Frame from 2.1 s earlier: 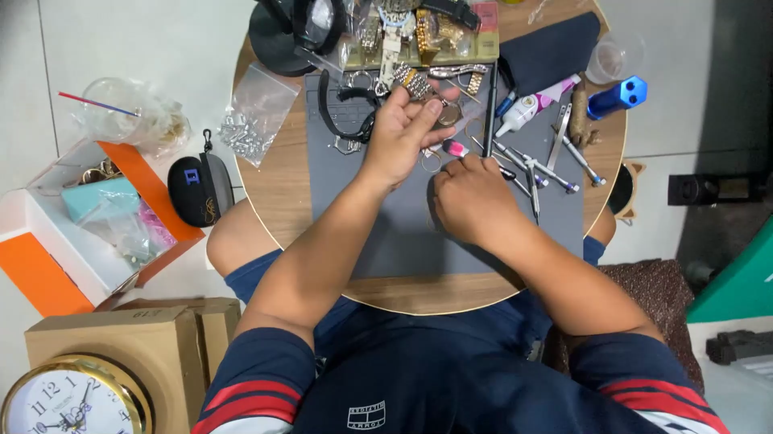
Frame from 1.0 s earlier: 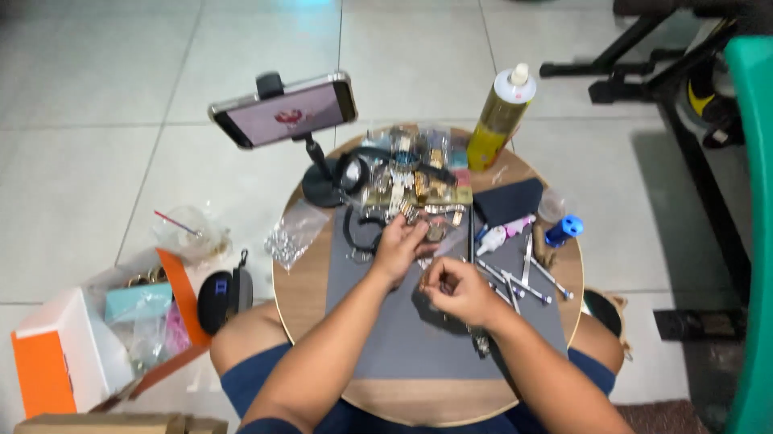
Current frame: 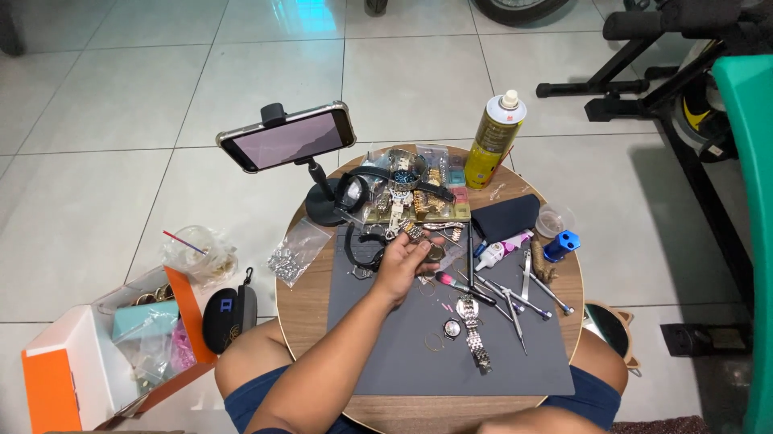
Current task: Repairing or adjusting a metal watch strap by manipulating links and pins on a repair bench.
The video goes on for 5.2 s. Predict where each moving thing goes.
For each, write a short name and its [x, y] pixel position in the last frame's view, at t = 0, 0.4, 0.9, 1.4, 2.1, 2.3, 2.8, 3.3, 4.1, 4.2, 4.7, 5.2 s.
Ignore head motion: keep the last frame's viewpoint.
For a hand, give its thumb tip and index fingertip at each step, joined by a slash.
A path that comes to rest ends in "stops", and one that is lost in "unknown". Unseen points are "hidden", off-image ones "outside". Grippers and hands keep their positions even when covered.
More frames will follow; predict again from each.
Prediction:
two-tone gold and silver watch: [424, 244] [418, 212] [426, 229] [440, 241] [434, 255] [436, 252] [424, 252] [413, 227] [404, 230] [406, 232] [425, 249] [433, 247]
thin yellow rubber band: hidden hidden hidden hidden hidden hidden hidden [425, 244] [434, 249] [435, 250] [441, 253] hidden
left hand: [428, 244]/[427, 234] [419, 219]/[416, 211] [422, 229]/[421, 218] [440, 250]/[439, 232] [432, 253]/[435, 256] [432, 254]/[437, 255] [429, 249]/[438, 247] [408, 225]/[417, 228] [395, 227]/[407, 224] [396, 227]/[407, 222] [421, 243]/[433, 240] [432, 245]/[440, 242]

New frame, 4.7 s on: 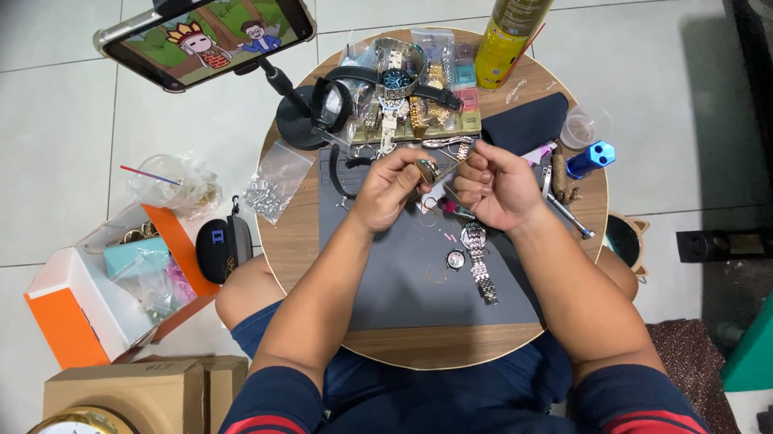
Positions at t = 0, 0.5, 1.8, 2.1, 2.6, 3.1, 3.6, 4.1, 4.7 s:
two-tone gold and silver watch: [425, 172] [435, 171] [405, 152] [421, 170] [416, 166] [428, 182] [434, 180] [419, 150] [414, 161]
thin yellow rubber band: [444, 176] hidden [421, 169] [422, 176] [426, 189] [452, 184] [448, 170] [433, 167] [417, 165]
left hand: [420, 166]/[434, 160] [433, 168]/[444, 163] [399, 143]/[409, 147] [415, 155]/[426, 158] [408, 157]/[419, 170] [418, 173]/[436, 174] [434, 172]/[442, 172] [411, 145]/[423, 149] [407, 151]/[421, 152]
right hand: [481, 142]/[484, 162] [518, 157]/[459, 135] [434, 206]/[439, 205] [421, 239]/[418, 214] [473, 227]/[457, 225] [473, 158]/[476, 188] [479, 202]/[441, 157] [431, 200]/[428, 187] [422, 221]/[426, 199]

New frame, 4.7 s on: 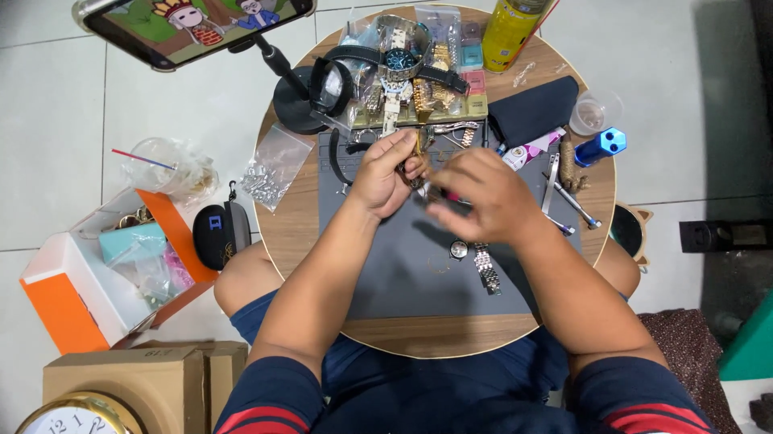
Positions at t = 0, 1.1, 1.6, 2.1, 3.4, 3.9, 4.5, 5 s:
two-tone gold and silver watch: [418, 147] [437, 170] [421, 139] [429, 148] [434, 160] [434, 150] [440, 162] [447, 154]
thin yellow rubber band: [422, 151] [447, 158] [440, 155] [433, 152] [434, 157] [441, 148] hidden hidden
left hand: [411, 136]/[426, 137] [436, 160]/[440, 165] [419, 132]/[430, 131] [420, 137]/[436, 141] [426, 147]/[440, 155] [430, 142]/[441, 147] [447, 165]/[445, 159] [445, 163]/[445, 154]
right hand: [426, 210]/[432, 187] [509, 173]/[438, 148] [431, 191]/[426, 188] [453, 177]/[447, 174] [524, 165]/[493, 95] [485, 203]/[499, 99] [462, 168]/[477, 122] [456, 157]/[459, 150]

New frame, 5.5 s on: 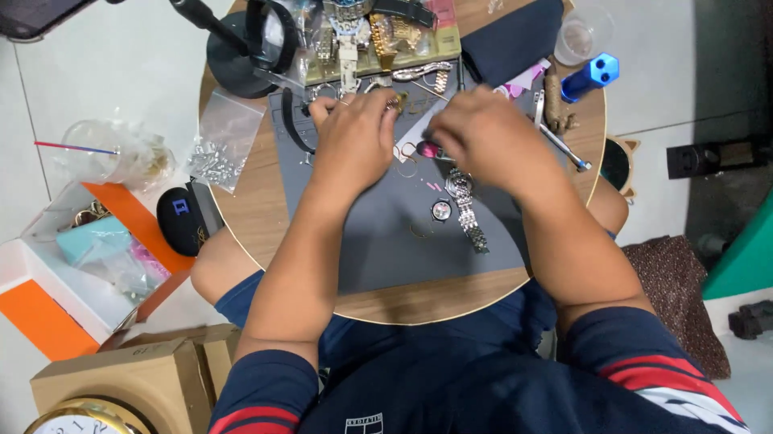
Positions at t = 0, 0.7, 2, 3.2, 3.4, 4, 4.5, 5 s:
small round watch dial with movement: [441, 210] [441, 210] [441, 210] [416, 124] [411, 106] [410, 109] [384, 87] [384, 103]
thin yellow rubber band: hidden hidden hidden hidden hidden [421, 105] [398, 96] [402, 122]
left hand: [389, 112]/[396, 100] [409, 109]/[407, 95] [418, 110]/[422, 113] [438, 156]/[436, 139] [412, 111]/[408, 87] [405, 113]/[408, 75] [381, 90]/[383, 61] [373, 107]/[385, 77]
right hand: [437, 133]/[434, 127] [435, 109]/[435, 115] [439, 139]/[441, 147] [449, 86]/[459, 86] [427, 132]/[438, 120] [420, 159]/[428, 146] [408, 151]/[415, 137] [437, 131]/[433, 148]

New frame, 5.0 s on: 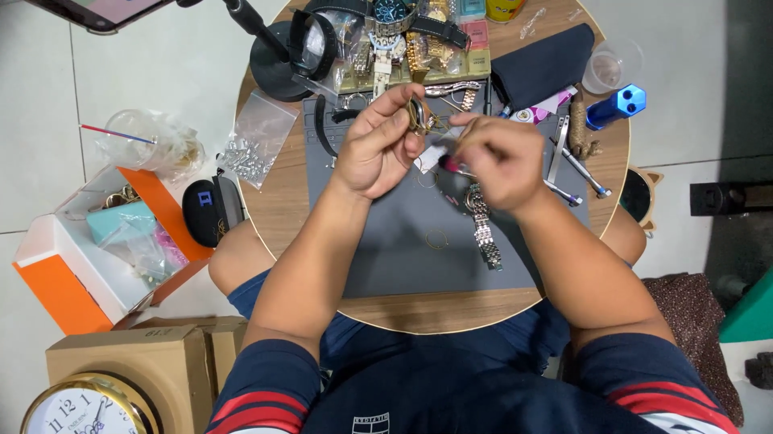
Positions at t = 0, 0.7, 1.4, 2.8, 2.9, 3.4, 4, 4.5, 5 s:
small round watch dial with movement: [417, 115] [437, 150] [438, 124] [411, 101] [408, 105] [425, 136] [434, 136] [428, 105] [412, 95]
thin yellow rubber band: [432, 133] [463, 148] [452, 115] [417, 119] [419, 126] [426, 143] [455, 119] [430, 107] [421, 108]
left hand: [406, 117]/[420, 90] [427, 147]/[443, 129] [437, 125]/[447, 100] [406, 105]/[417, 85] [399, 107]/[414, 87] [416, 137]/[435, 124] [426, 135]/[437, 111] [423, 109]/[428, 91] [408, 99]/[410, 79]
right hand: [466, 144]/[460, 160] [502, 112]/[501, 139] [514, 152]/[441, 100] [421, 177]/[430, 152] [432, 156]/[439, 142] [534, 127]/[488, 70] [550, 163]/[504, 52] [438, 183]/[441, 133] [439, 157]/[435, 132]

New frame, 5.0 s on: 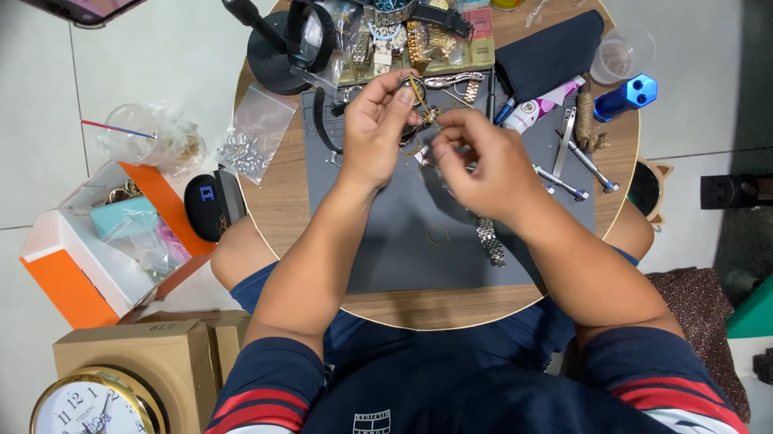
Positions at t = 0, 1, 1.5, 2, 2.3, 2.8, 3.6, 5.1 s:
small round watch dial with movement: [413, 89] [418, 119] [426, 111] [434, 108] [430, 104] [429, 98] [420, 101] [436, 107]
thin yellow rubber band: [423, 102] [421, 120] [432, 111] [443, 108] hidden hidden [428, 101] [430, 104]
left hand: [409, 92]/[412, 72] [411, 119]/[431, 103] [415, 113]/[435, 88] [432, 114]/[444, 95] [427, 114]/[443, 95] [430, 108]/[437, 87] [423, 106]/[426, 93] [438, 119]/[437, 90]
right hand: [441, 153]/[437, 127] [471, 129]/[474, 101] [539, 138]/[512, 37] [536, 134]/[522, 28] [487, 154]/[492, 61] [451, 141]/[458, 106] [472, 108]/[482, 86] [466, 106]/[479, 82]

